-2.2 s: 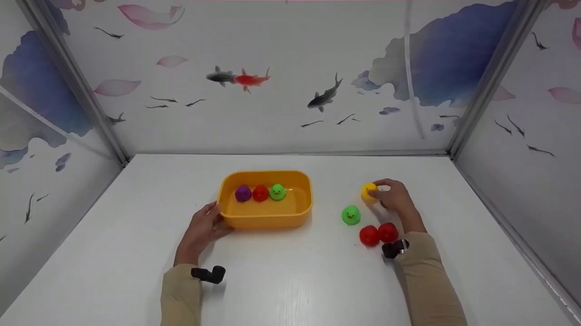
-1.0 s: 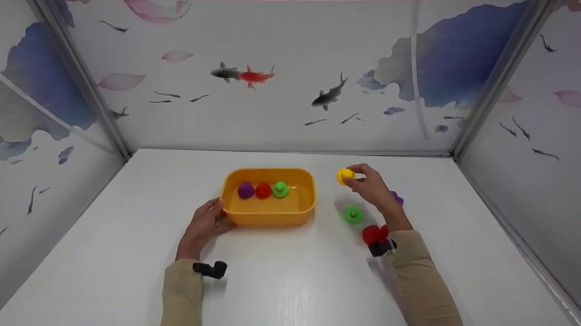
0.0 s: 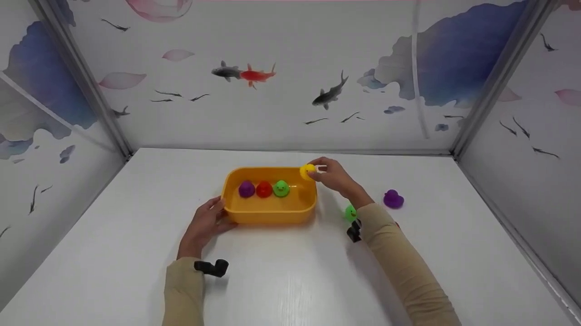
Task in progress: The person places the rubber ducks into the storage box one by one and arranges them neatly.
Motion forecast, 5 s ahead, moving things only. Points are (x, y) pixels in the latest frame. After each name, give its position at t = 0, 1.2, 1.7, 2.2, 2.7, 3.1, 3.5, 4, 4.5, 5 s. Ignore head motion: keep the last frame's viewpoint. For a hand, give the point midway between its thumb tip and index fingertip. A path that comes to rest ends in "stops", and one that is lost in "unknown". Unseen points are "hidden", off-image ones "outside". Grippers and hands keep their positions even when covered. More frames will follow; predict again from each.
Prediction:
yellow rubber duck: (308, 171) (297, 185) stops
right hand: (313, 172) (300, 183) (302, 185) (309, 173) (333, 177) (342, 180) (358, 192) (358, 204) (357, 209) (357, 210)

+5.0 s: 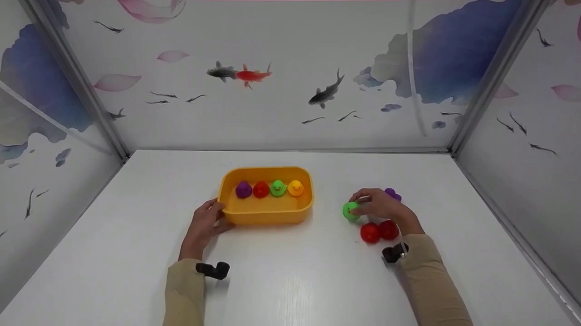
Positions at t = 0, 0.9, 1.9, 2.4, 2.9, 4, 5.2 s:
green rubber duck: (350, 211) (342, 193) (316, 184) (298, 177) (284, 173) (253, 186) (241, 202)
right hand: (354, 209) (346, 190) (319, 182) (302, 175) (289, 171) (259, 184) (245, 200)

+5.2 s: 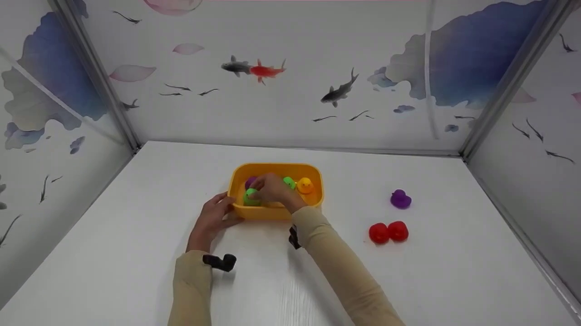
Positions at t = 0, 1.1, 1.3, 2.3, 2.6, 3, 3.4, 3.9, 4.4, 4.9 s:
right hand: (255, 195) (252, 199) (253, 199) (291, 207) (306, 203) (327, 191) (357, 179) (385, 177) (403, 182) (403, 189)

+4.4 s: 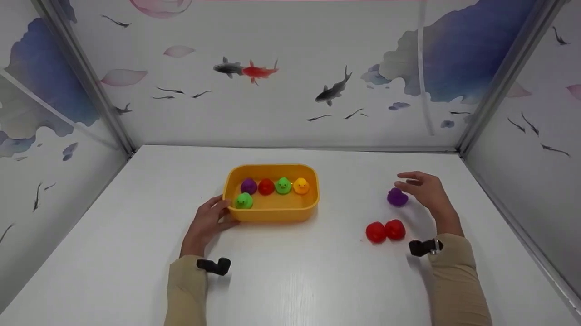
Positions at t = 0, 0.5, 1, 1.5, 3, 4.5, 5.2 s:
purple rubber duck: (397, 197) (397, 197) (396, 197) (395, 197) (383, 177) (326, 177) (293, 176)
right hand: (399, 180) (399, 187) (397, 190) (396, 192) (387, 173) (330, 175) (297, 174)

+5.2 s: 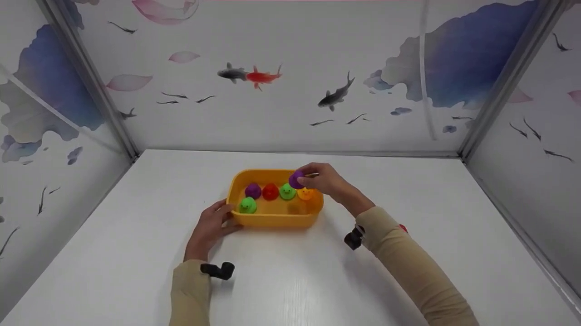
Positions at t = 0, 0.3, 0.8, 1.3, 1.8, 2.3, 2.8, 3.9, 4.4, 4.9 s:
purple rubber duck: (297, 180) (288, 185) (270, 191) (269, 200) (268, 205) stops
right hand: (300, 179) (291, 183) (276, 190) (273, 199) (272, 203) (285, 196) (314, 192) (374, 206) (380, 223) (382, 233)

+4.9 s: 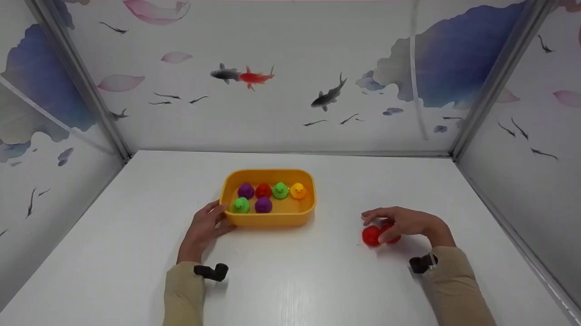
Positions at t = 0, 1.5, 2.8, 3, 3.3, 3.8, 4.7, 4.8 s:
red rubber duck: (371, 235) (367, 208) (326, 188) (318, 186) (305, 187) (288, 189) (282, 204) (280, 205)
right hand: (375, 232) (369, 206) (330, 184) (322, 183) (308, 185) (292, 187) (284, 200) (284, 200)

